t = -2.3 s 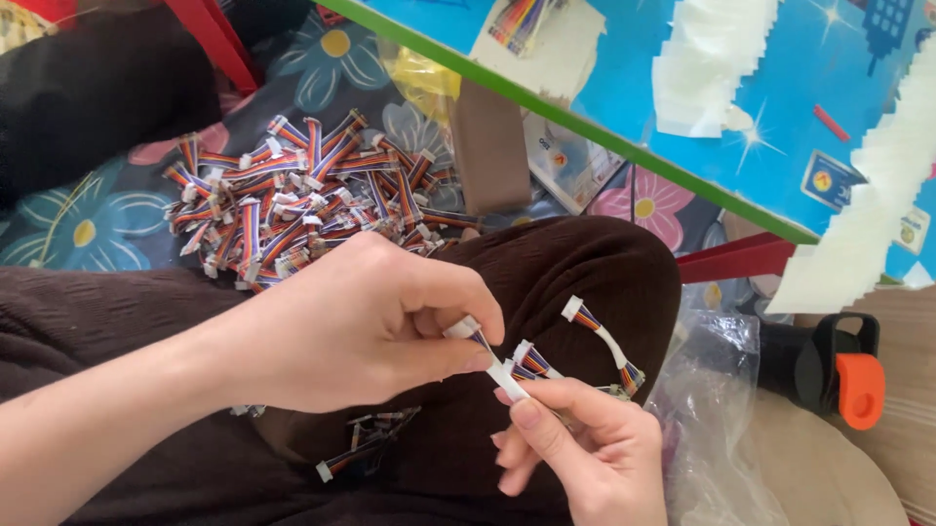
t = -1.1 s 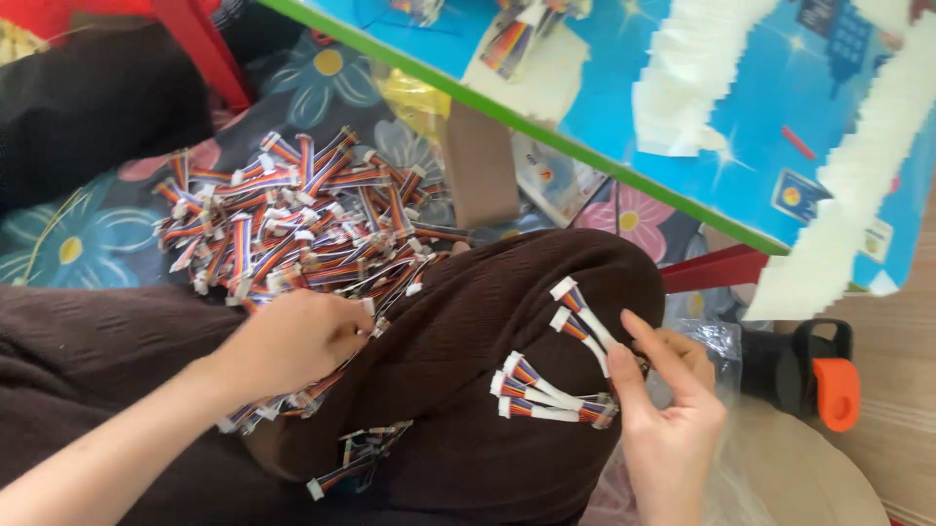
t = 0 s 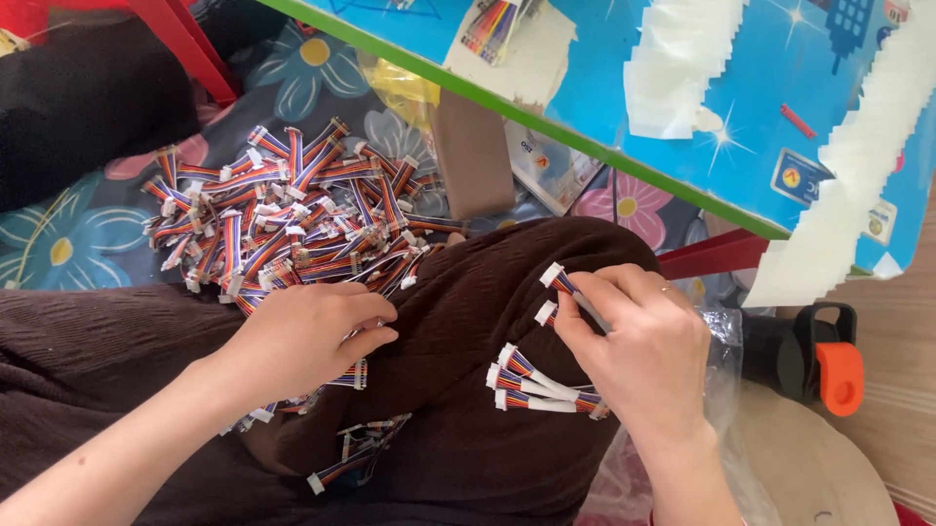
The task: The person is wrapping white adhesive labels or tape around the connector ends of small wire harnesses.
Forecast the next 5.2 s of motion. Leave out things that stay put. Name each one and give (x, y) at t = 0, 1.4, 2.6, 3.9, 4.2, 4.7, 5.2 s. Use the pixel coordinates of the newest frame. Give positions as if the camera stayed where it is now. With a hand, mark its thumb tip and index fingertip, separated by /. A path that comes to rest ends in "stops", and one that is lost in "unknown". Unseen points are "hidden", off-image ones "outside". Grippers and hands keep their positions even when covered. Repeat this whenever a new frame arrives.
multicolor wire harness with white wrap: (585, 304) (617, 293) (620, 292) (622, 294) (618, 299) stops
multicolor wire harness with white wrap: (550, 314) (550, 314) (550, 314) (600, 339) (581, 354) stops
left hand: (385, 332)/(385, 322) (578, 274)/(580, 264) (581, 269)/(575, 263) (575, 316)/(574, 312) (582, 272)/(590, 261) (576, 279)/(579, 274) (578, 275)/(576, 278)
right hand: (574, 294)/(577, 279) (647, 320)/(650, 302) (646, 317)/(653, 297) (624, 366)/(634, 352) (643, 335)/(656, 300) (645, 329)/(647, 309) (643, 327)/(645, 307)

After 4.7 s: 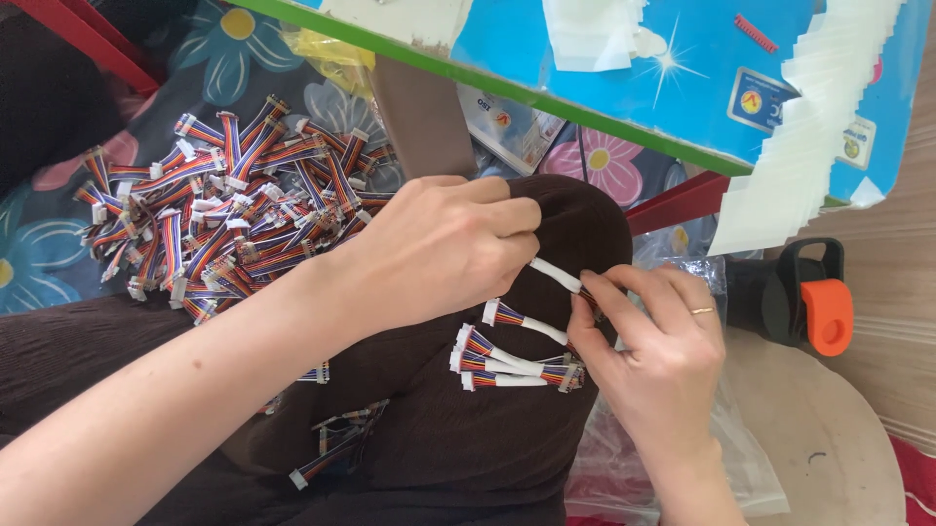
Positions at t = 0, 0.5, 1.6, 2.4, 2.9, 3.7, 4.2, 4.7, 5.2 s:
multicolor ribbon wire harness: hidden hidden (402, 352) (412, 379) (401, 402) (581, 337) (590, 333) (608, 321) (626, 324)
left hand: (506, 256)/(507, 251) (508, 251)/(505, 256) (340, 413)/(338, 416) (372, 407)/(356, 404) (381, 412)/(399, 391) outside outside outside outside
right hand: (589, 302)/(587, 281) (586, 300)/(584, 279) (425, 400)/(375, 349) (438, 387)/(399, 389) (420, 405)/(398, 409) (593, 354)/(567, 349) (601, 350)/(568, 346) (619, 343)/(587, 338) (633, 342)/(599, 328)

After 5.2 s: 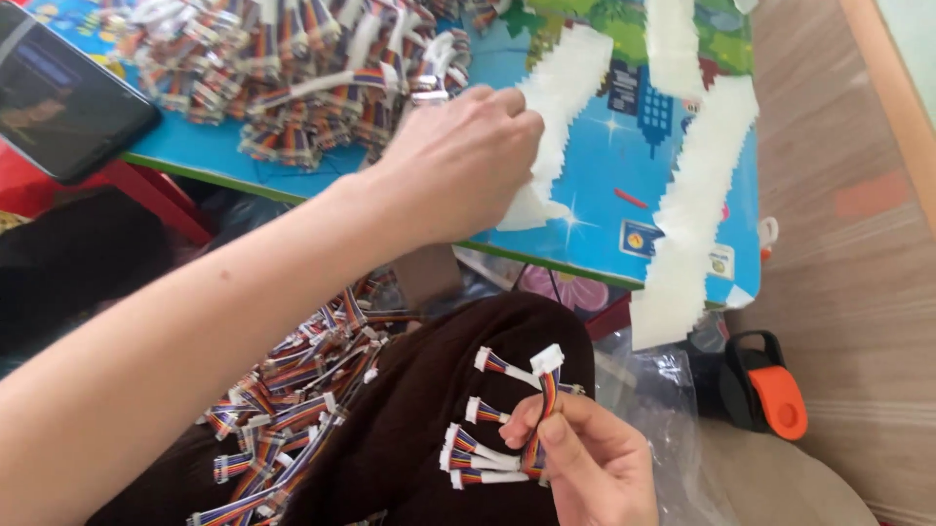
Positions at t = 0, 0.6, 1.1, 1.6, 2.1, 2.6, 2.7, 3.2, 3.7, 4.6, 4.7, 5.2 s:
multicolor ribbon wire harness: (547, 412) (534, 414) (537, 413) (534, 420) (492, 386) (464, 386) (449, 383) (416, 426) (419, 466) (405, 464) (403, 469) (422, 475)
small white adhesive label: hidden hidden hidden (455, 389) (467, 430) (448, 397) (437, 390) (418, 417) (422, 463) (399, 465) (394, 471) (420, 475)
left hand: (523, 168)/(511, 144) (519, 168)/(512, 154) (513, 185)/(540, 175) (438, 408)/(474, 329) (439, 454)/(424, 461) (433, 418)/(411, 443) (438, 408)/(422, 423) (367, 476)/(383, 475) (358, 510)/(342, 494) (335, 487)/(333, 478) (333, 496)/(336, 485) (347, 490)/(351, 494)
right hand: (552, 428)/(527, 417) (540, 430)/(519, 414) (545, 428)/(521, 411) (526, 443)/(508, 454) (483, 424)/(476, 398) (472, 437)/(463, 415) (454, 452)/(455, 433) (407, 481)/(410, 471) (413, 485)/(399, 469) (378, 473)/(372, 457) (380, 483)/(367, 464) (410, 495)/(404, 465)

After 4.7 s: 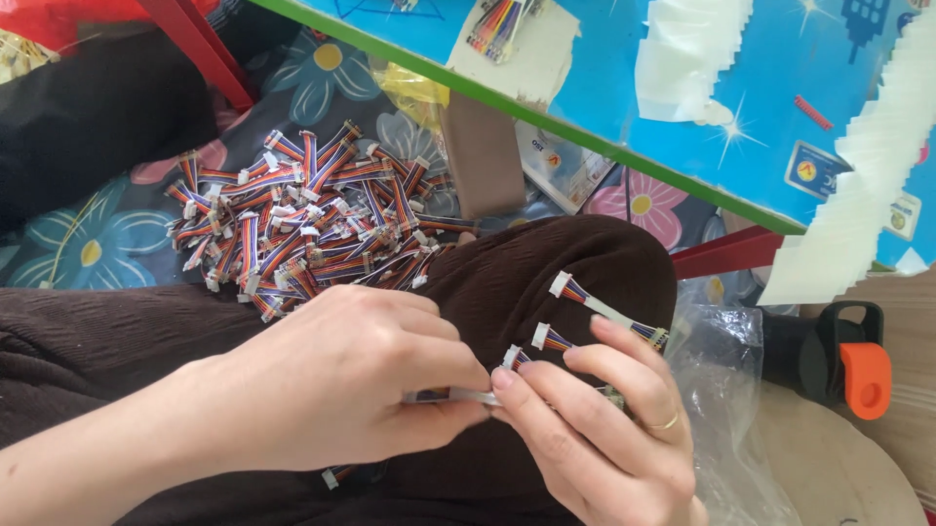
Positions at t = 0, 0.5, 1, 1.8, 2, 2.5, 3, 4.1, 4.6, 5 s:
multicolor ribbon wire harness: (490, 396) (509, 406) (502, 386) (576, 386) stops
multicolor ribbon wire harness: hidden hidden hidden hidden hidden hidden (503, 350) (897, 336) (911, 334) (926, 353)
small white adhesive label: (483, 396) (510, 405) (505, 387) (577, 387) stops
left hand: (465, 412)/(468, 402) (492, 409)/(502, 415) (452, 385)/(474, 365) (586, 332)/(596, 329) (530, 293)/(538, 285) (401, 272)/(392, 277) (454, 396)/(463, 395) (918, 244)/(935, 235) (905, 254)/(934, 242) (864, 438)/(897, 425)
right hand: (499, 407)/(494, 386) (526, 426)/(520, 393) (547, 412)/(536, 396) (643, 386)/(660, 347) (677, 392)/(701, 361) (571, 376)/(579, 354) (522, 364)/(496, 356) (893, 360)/(877, 319) (903, 351)/(881, 331) (905, 372)/(893, 349)

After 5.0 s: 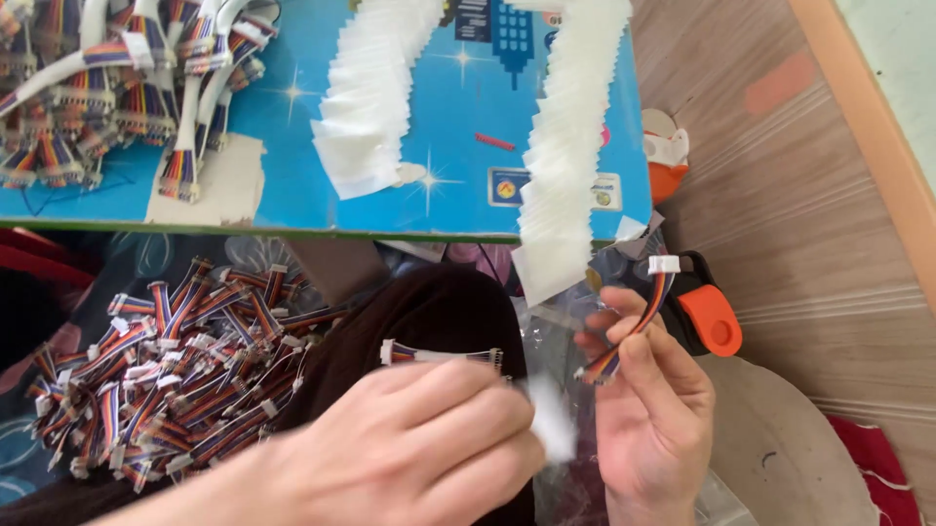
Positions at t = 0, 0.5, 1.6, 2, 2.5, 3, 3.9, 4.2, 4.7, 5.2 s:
multicolor ribbon wire harness: (641, 324) (485, 380) (394, 385) (364, 439) (356, 466) (336, 469) (403, 448) (441, 422) (468, 412) (468, 412)
small white adhesive label: (548, 418) (415, 398) (390, 395) (364, 426) (359, 463) (336, 469) (405, 447) (441, 422) (468, 413) (468, 413)
left hand: (519, 462)/(533, 443) (337, 443)/(348, 451) (274, 372)/(290, 444) (236, 523)/(251, 518) outside (199, 508)/(179, 520) (299, 488)/(269, 475) (331, 453)/(339, 430) (409, 405)/(414, 398) (138, 397)/(132, 392)
right hand: (632, 348)/(617, 330) (457, 428)/(431, 416) (361, 445)/(364, 432) (307, 504)/(305, 495) (314, 502)/(302, 493) (292, 522)/(276, 495) (378, 489)/(362, 448) (438, 456)/(428, 431) (604, 325)/(588, 322) (532, 329)/(529, 349)

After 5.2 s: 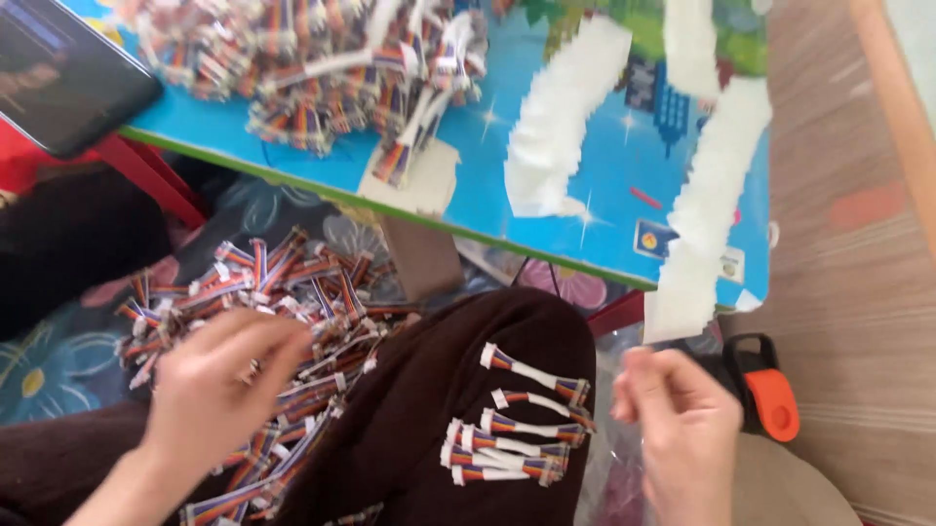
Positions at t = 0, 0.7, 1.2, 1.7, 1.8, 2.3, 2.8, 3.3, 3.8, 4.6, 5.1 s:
multicolor ribbon wire harness: hidden hidden hidden hidden hidden hidden hidden (335, 423) (330, 484) (474, 333) (468, 351)
strip of overlapping white labels: (559, 114) (567, 127) outside (482, 270) (478, 273) (491, 258) (477, 234) stops
left hand: (298, 341)/(296, 335) (538, 183)/(521, 194) outside (381, 334)/(402, 341) (382, 329)/(398, 341) (356, 384)/(383, 379) (310, 504)/(312, 492) outside/(273, 518) (307, 462)/(335, 455) (393, 327)/(395, 318) (403, 334)/(396, 326)
right hand: (633, 363)/(625, 380) (596, 366)/(580, 383) (620, 341)/(598, 354) (585, 238)/(583, 195) (560, 213)/(552, 170) (503, 237)/(533, 184) (368, 452)/(361, 436) (364, 433)/(340, 415) (348, 504)/(324, 514) (485, 356)/(465, 353) (479, 377)/(461, 369)

